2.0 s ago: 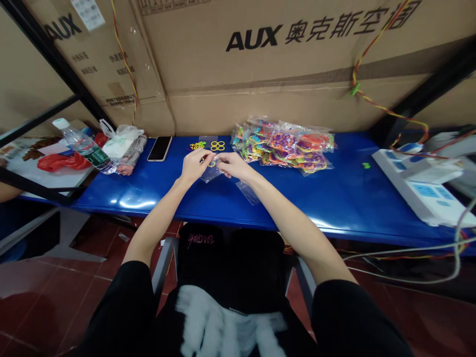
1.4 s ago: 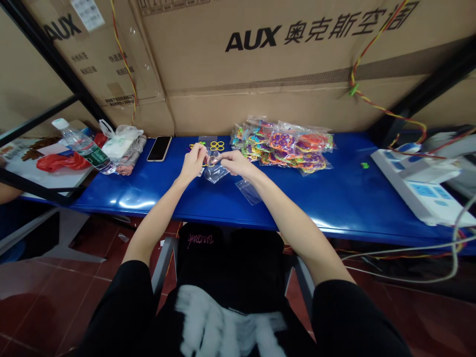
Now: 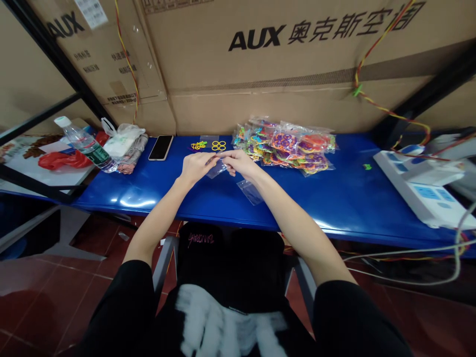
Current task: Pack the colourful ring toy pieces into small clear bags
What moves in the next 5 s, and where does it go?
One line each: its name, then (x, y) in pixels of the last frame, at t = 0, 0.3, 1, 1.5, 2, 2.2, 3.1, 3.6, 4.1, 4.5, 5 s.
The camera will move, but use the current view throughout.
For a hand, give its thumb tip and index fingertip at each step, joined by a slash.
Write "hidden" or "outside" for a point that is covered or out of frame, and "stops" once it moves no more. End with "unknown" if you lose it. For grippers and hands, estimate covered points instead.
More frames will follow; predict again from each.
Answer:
small clear plastic bag: (216, 169) (217, 169) (218, 172) (211, 166) (215, 177) (213, 176) (217, 168) (190, 146) (203, 150) (204, 152) (211, 155)
small printed card: (201, 172) (201, 172) (201, 172) (201, 172) hidden hidden hidden (196, 170) (210, 177) (212, 181) (231, 150)
left hand: (217, 158)/(216, 156) (214, 159)/(217, 159) (206, 153)/(206, 155) (208, 146)/(207, 150) (216, 153)/(216, 152) (212, 149)/(213, 150) (216, 173)/(223, 149) (195, 156)/(188, 144) (204, 165)/(201, 141) (204, 164)/(202, 138) (206, 167)/(208, 140)
right hand: (223, 163)/(211, 158) (222, 164)/(211, 159) (226, 165)/(216, 165) (219, 161)/(210, 158) (215, 170)/(213, 171) (217, 166)/(215, 170) (217, 156)/(216, 163) (201, 179)/(196, 174) (206, 180)/(214, 172) (211, 184)/(214, 177) (224, 152)/(223, 155)

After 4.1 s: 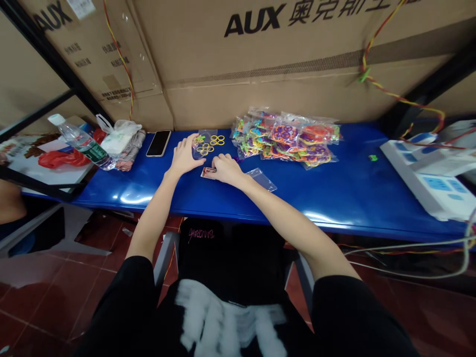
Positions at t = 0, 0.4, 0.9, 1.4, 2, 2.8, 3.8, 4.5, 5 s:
small clear plastic bag: (201, 145) (202, 147) (209, 150) (211, 156) (212, 154) (202, 143) (204, 149) (209, 157) (211, 158)
small printed card: (208, 173) (211, 176) (228, 144) (225, 154) (218, 152) (196, 148) (199, 153) (208, 161) (209, 162)
yellow four-ring toy piece: (206, 150) (206, 150) (206, 150) (206, 150) (207, 150) (208, 151) (229, 153) (216, 154) (219, 152)
left hand: (202, 161)/(198, 135) (202, 159)/(199, 132) (205, 162)/(206, 135) (211, 166)/(215, 139) (212, 164)/(214, 138) (204, 153)/(196, 130) (204, 163)/(201, 137) (211, 169)/(212, 142) (213, 170)/(214, 142)
right hand: (205, 176)/(213, 168) (210, 179)/(212, 172) (221, 147)/(221, 149) (222, 151)/(220, 147) (218, 141)/(226, 144) (211, 162)/(210, 157) (233, 146)/(228, 147) (221, 146)/(218, 146) (221, 148)/(216, 139)

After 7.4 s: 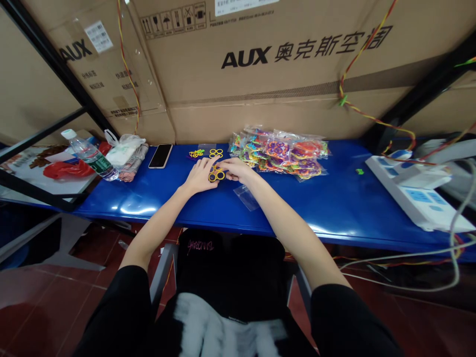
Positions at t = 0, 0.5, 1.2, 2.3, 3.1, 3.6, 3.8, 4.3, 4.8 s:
small clear plastic bag: (213, 174) (213, 174) (211, 177) hidden (211, 165) (211, 165) (211, 165) (208, 169) (202, 162)
small printed card: hidden hidden hidden hidden (207, 169) (208, 169) (207, 169) (202, 167) (197, 166)
yellow four-ring toy piece: (216, 174) (214, 174) hidden hidden (210, 167) (211, 167) (209, 166) (207, 171) (198, 166)
left hand: (215, 182)/(219, 157) (214, 181)/(218, 157) (214, 181)/(218, 156) (214, 183)/(217, 156) (208, 177)/(208, 152) (207, 177)/(209, 152) (207, 176)/(209, 152) (206, 177)/(211, 156) (199, 173)/(198, 151)
right hand: (215, 166)/(214, 168) (213, 172)/(214, 172) (212, 176)/(209, 176) (209, 176)/(205, 180) (215, 161)/(214, 164) (216, 162)/(214, 165) (215, 162)/(213, 165) (212, 166)/(208, 168) (236, 168)/(233, 170)

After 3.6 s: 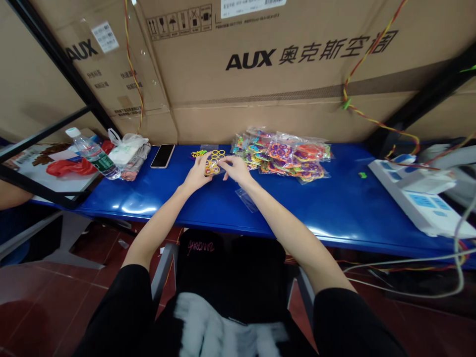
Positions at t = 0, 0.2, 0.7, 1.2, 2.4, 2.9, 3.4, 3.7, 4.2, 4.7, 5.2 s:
small clear plastic bag: (213, 166) (213, 166) (210, 170) (204, 162) (201, 157) (205, 155) (205, 161) (198, 157) (202, 158) (204, 163) (204, 162)
small printed card: (210, 170) (209, 169) (204, 167) (200, 166) (197, 161) (201, 159) (199, 169) (191, 161) (193, 163) (198, 166) (197, 166)
yellow four-ring toy piece: (213, 168) (212, 167) (209, 172) (200, 166) (198, 161) (201, 159) (199, 170) (191, 162) (194, 164) (199, 167) (199, 166)
yellow and green toy piece: (199, 154) (199, 154) (199, 154) (199, 154) hidden hidden (206, 168) (208, 169) (208, 169) (215, 173) (216, 172)
left hand: (209, 177)/(211, 152) (209, 177)/(212, 152) (208, 177)/(214, 156) (201, 174)/(201, 151) (201, 168)/(197, 153) (205, 166)/(204, 154) (206, 178)/(205, 157) (203, 169)/(192, 147) (202, 169)/(196, 152) (205, 174)/(204, 155) (204, 175)/(203, 155)
right hand: (218, 162)/(216, 165) (217, 163)/(215, 166) (214, 166)/(211, 169) (238, 169)/(235, 171) (227, 180)/(222, 181) (227, 180)/(221, 180) (229, 177)/(224, 177) (230, 175)/(228, 172) (225, 173)/(223, 171) (221, 175)/(212, 171) (223, 172)/(217, 171)

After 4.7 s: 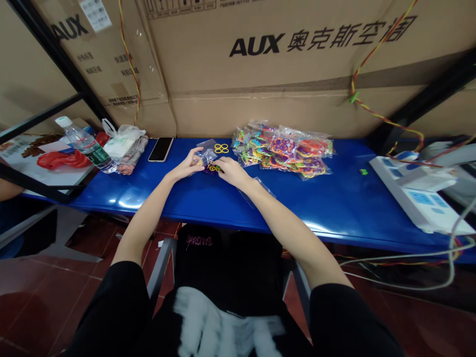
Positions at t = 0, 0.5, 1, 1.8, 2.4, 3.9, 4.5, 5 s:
small clear plastic bag: (204, 157) (203, 156) (200, 153) (199, 153) (207, 162) (211, 165) (210, 165) (210, 169)
small printed card: (197, 160) (197, 160) (192, 158) (193, 160) (205, 168) hidden hidden hidden
yellow four-ring toy piece: (199, 161) (198, 160) (193, 158) (193, 160) (206, 169) stops
purple ring toy piece: (208, 171) (208, 171) (208, 171) (207, 172) (213, 157) (211, 164) (210, 165) (211, 169)
left hand: (205, 169)/(204, 149) (203, 169)/(203, 148) (202, 170)/(197, 144) (199, 170)/(197, 143) (210, 173)/(211, 146) (213, 177)/(215, 148) stops
right hand: (221, 169)/(211, 165) (223, 167)/(216, 165) (225, 166)/(217, 163) (211, 174)/(204, 175) (221, 153)/(218, 152) (217, 167)/(209, 162) (220, 165)/(211, 159) (214, 169)/(205, 165)

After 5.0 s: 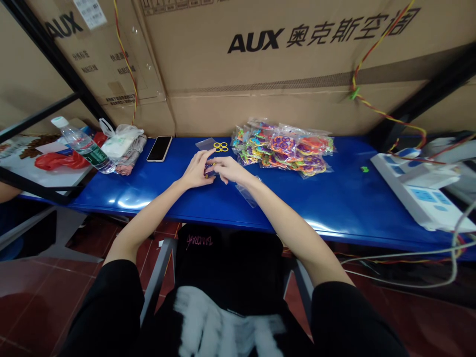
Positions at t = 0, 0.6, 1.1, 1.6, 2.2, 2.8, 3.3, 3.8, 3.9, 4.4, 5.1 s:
small clear plastic bag: (210, 169) (211, 165) (200, 158) (208, 162) (208, 166) (207, 166) (213, 172) (212, 167) stops
yellow four-ring toy piece: (208, 170) (208, 169) (195, 172) hidden hidden hidden (212, 177) (212, 172) stops
yellow and green toy piece: (220, 166) (220, 166) (217, 161) (214, 160) (215, 165) (206, 169) (214, 166) (212, 160) stops
left hand: (211, 177)/(216, 149) (213, 177)/(214, 147) (207, 162)/(187, 133) (218, 174)/(206, 142) (219, 175)/(209, 144) (217, 174)/(208, 144) (212, 162)/(210, 159) (207, 154)/(204, 155) (206, 155)/(205, 155) (200, 157)/(200, 162) (210, 163)/(208, 160)
right hand: (214, 169)/(204, 164) (218, 162)/(211, 161) (223, 170)/(218, 172) (215, 156)/(213, 153) (212, 162)/(209, 167) (211, 171)/(207, 171) (219, 161)/(217, 161) (219, 155)/(218, 151) (220, 154)/(218, 152) (225, 157)/(219, 160) (214, 167)/(207, 155)

